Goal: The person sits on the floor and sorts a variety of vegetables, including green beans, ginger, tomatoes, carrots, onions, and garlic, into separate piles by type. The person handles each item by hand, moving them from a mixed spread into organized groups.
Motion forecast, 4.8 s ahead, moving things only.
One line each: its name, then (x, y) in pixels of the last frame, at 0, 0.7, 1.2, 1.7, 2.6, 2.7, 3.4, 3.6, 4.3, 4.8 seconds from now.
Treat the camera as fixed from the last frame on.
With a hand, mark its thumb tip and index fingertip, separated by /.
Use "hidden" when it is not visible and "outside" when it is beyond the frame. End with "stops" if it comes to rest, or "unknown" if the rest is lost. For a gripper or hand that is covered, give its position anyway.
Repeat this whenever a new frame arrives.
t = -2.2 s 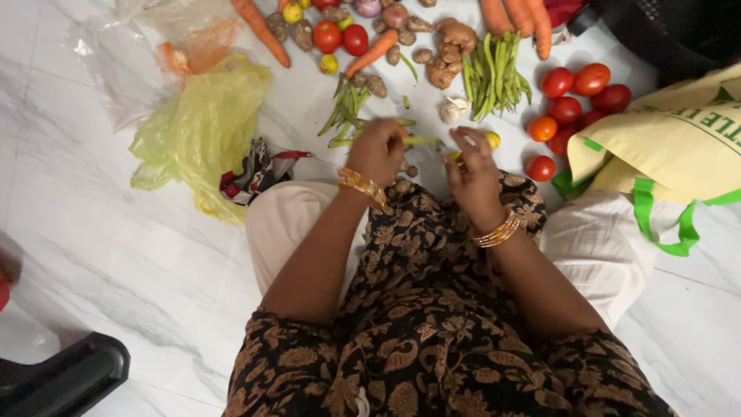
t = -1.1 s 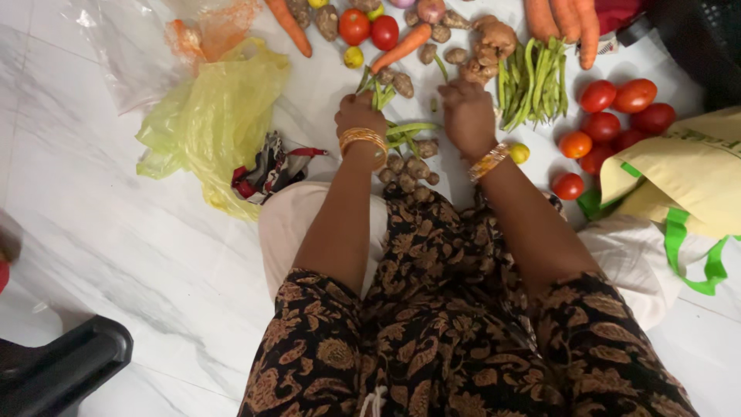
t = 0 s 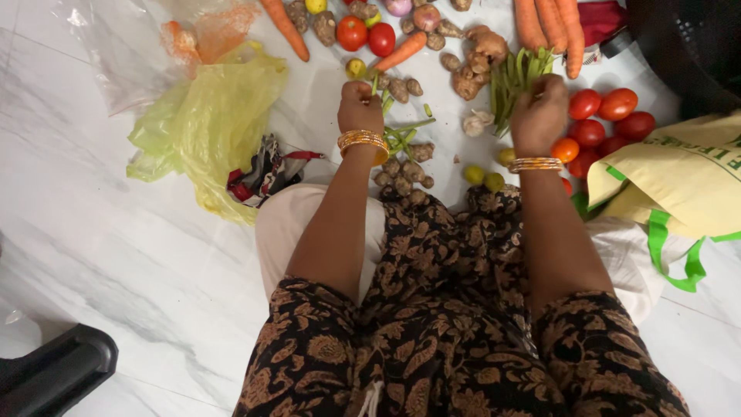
cream tote bag with green handles: (676, 180) (676, 180) (676, 180) (676, 180) (676, 180) (676, 180) (711, 210) (716, 202) hidden hidden
green bean: (375, 86) (473, 136) (484, 150) (577, 90) hidden hidden hidden hidden hidden hidden
left hand: (375, 96)/(367, 89) (466, 145)/(464, 142) (473, 151)/(469, 147) (471, 146)/(466, 139) (482, 155)/(477, 145) (480, 156)/(475, 147) (491, 152)/(486, 140) (489, 150)/(483, 138) (488, 153)/(480, 143) (482, 155)/(479, 145)
right hand: (531, 92)/(536, 87) (469, 136)/(473, 120) (500, 139)/(502, 135) (593, 100)/(600, 97) (547, 182)/(566, 171) (546, 185)/(565, 174) outside outside unknown

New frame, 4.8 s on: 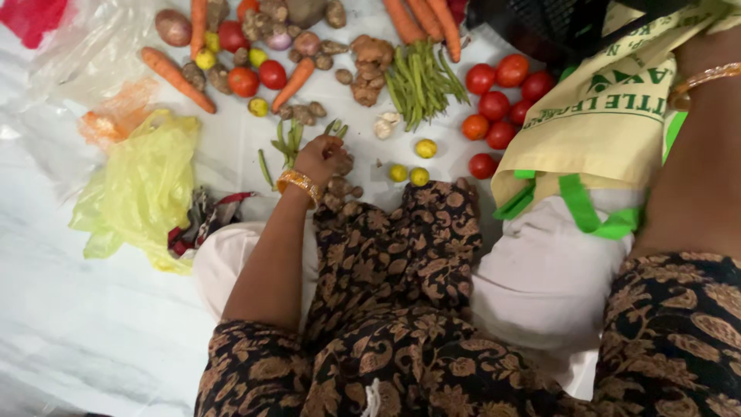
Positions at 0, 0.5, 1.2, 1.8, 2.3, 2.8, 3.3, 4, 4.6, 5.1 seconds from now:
green bean: (265, 168) hidden hidden (355, 167) (435, 78) (438, 75) hidden hidden hidden hidden
green bean: hidden hidden hidden hidden hidden (282, 132) (331, 140) (453, 54) hidden hidden
green bean: hidden hidden hidden hidden hidden hidden (347, 163) (366, 162) (361, 153) (372, 120)
left hand: (341, 154)/(340, 144) (264, 129)/(258, 125) (258, 148)/(247, 150) (333, 169)/(333, 162) (289, 143)/(273, 140) (283, 140)/(280, 142) (322, 144)/(318, 136) (276, 128)/(273, 125) (295, 151)/(277, 152) (284, 153)/(281, 154)

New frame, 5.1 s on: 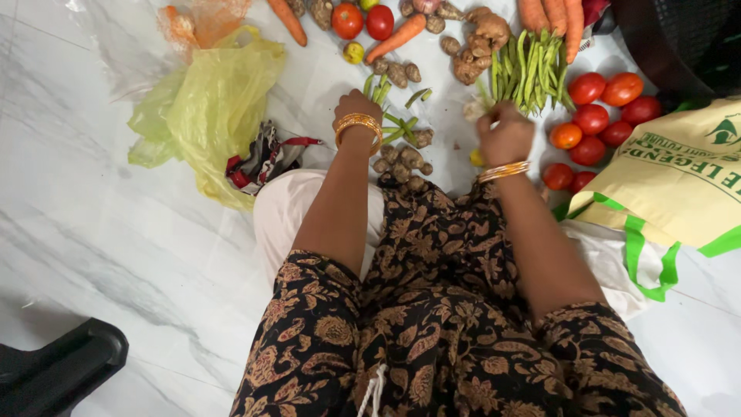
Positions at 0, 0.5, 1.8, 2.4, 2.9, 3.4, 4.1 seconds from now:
green bean: (485, 97) (557, 64) hidden hidden hidden hidden hidden
green bean: (368, 86) (389, 83) (559, 64) hidden hidden hidden hidden
green bean: hidden hidden hidden (422, 112) (574, 62) (566, 66) hidden
left hand: (368, 103)/(361, 103) (395, 88)/(386, 79) (361, 94)/(356, 97) (418, 124)/(416, 121) (377, 98)/(366, 96) (379, 97)/(367, 99) (410, 132)/(406, 130)
right hand: (489, 115)/(493, 115) (551, 80)/(556, 79) (562, 81)/(567, 75) (425, 138)/(423, 133) (563, 84)/(564, 83) (557, 88)/(566, 84) (415, 154)/(411, 146)

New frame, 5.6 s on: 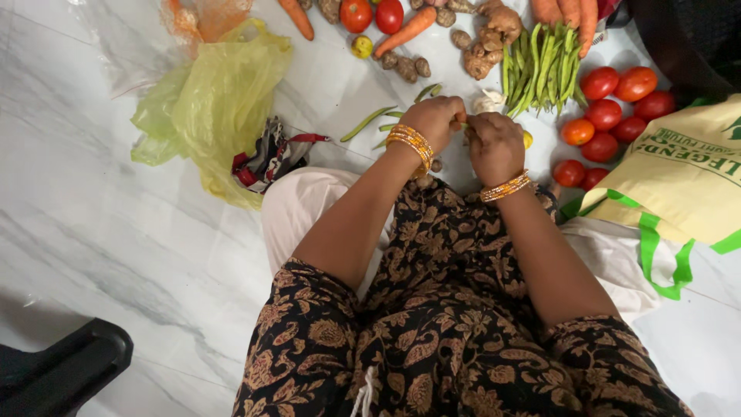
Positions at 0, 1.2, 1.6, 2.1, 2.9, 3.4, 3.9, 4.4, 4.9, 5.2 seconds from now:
green bean: (367, 122) hidden (455, 100) (578, 60) hidden hidden hidden hidden hidden hidden
green bean: hidden hidden hidden hidden (413, 127) (532, 100) (576, 86) hidden hidden hidden
green bean: hidden hidden hidden hidden hidden hidden hidden (459, 121) (467, 117) (566, 77)
left hand: (456, 123)/(457, 117) (391, 95)/(388, 91) (455, 95)/(451, 90) (396, 107)/(394, 100) (421, 114)/(419, 105) (435, 122)/(429, 113) (421, 116)/(411, 110) (457, 104)/(453, 101) (458, 106)/(454, 102) (416, 111)/(410, 104)
right hand: (472, 129)/(469, 122) (499, 123)/(503, 117) (471, 130)/(468, 126) (576, 89)/(577, 85) (470, 126)/(469, 113) (538, 110)/(542, 106) (573, 101)/(582, 94) (472, 138)/(468, 129) (483, 144)/(479, 134) (567, 105)/(568, 101)

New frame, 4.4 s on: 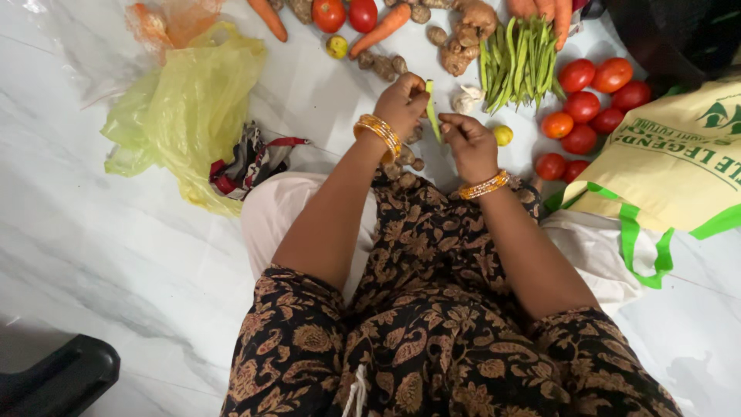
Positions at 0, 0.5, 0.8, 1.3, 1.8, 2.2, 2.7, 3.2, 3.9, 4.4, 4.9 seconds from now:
green bean: (432, 111) (440, 107) (534, 62) (543, 71) hidden hidden hidden hidden hidden hidden hidden
green bean: hidden hidden (404, 113) (406, 108) (440, 118) (542, 61) (533, 77) hidden hidden hidden hidden
green bean: hidden hidden hidden hidden hidden (390, 122) (408, 116) (427, 109) (542, 56) hidden hidden
left hand: (428, 94)/(425, 92) (430, 96)/(426, 92) (390, 105)/(384, 99) (391, 113)/(387, 111) (430, 118)/(428, 113) (382, 113)/(371, 100) (377, 127)/(375, 120) (429, 107)/(421, 101) (395, 89)/(395, 84) (381, 59)/(381, 57) (372, 56)/(370, 51)
right hand: (446, 128)/(442, 119) (459, 133)/(454, 124) (537, 90)/(538, 85) (537, 93)/(549, 78) (453, 122)/(450, 116) (539, 81)/(544, 79) (520, 95)/(530, 88) (445, 123)/(443, 114) (547, 69)/(553, 67) (411, 110)/(400, 93) (419, 102)/(422, 94)

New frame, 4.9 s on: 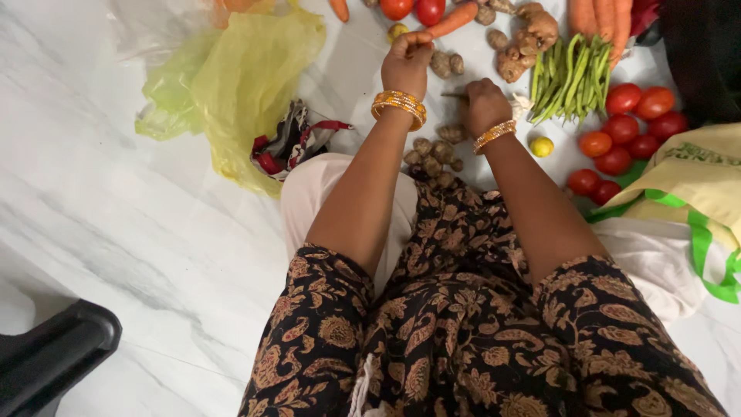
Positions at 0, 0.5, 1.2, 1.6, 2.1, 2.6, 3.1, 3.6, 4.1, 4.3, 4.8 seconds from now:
short dark withered bean: (455, 95) (465, 104) (632, 322) (639, 352) (588, 280) (566, 246) (546, 216) (528, 188) (580, 152) hidden hidden
left hand: (431, 47)/(430, 41) (417, 85)/(416, 78) (495, 270)/(473, 237) (513, 258)/(472, 243) (512, 255)/(465, 256) (490, 241)/(465, 222) (488, 233)/(468, 210) (499, 217)/(477, 186) (456, 133)/(434, 115) (443, 114)/(426, 105) (418, 94)/(420, 90)
right hand: (463, 102)/(467, 94) (470, 121)/(480, 115) (636, 338)/(637, 332) (638, 369)/(634, 362) (587, 295)/(584, 288) (541, 259)/(537, 248) (525, 219)/(522, 203) (541, 197)/(542, 190) (587, 156)/(592, 159) (568, 152)/(573, 149) (467, 92)/(465, 79)

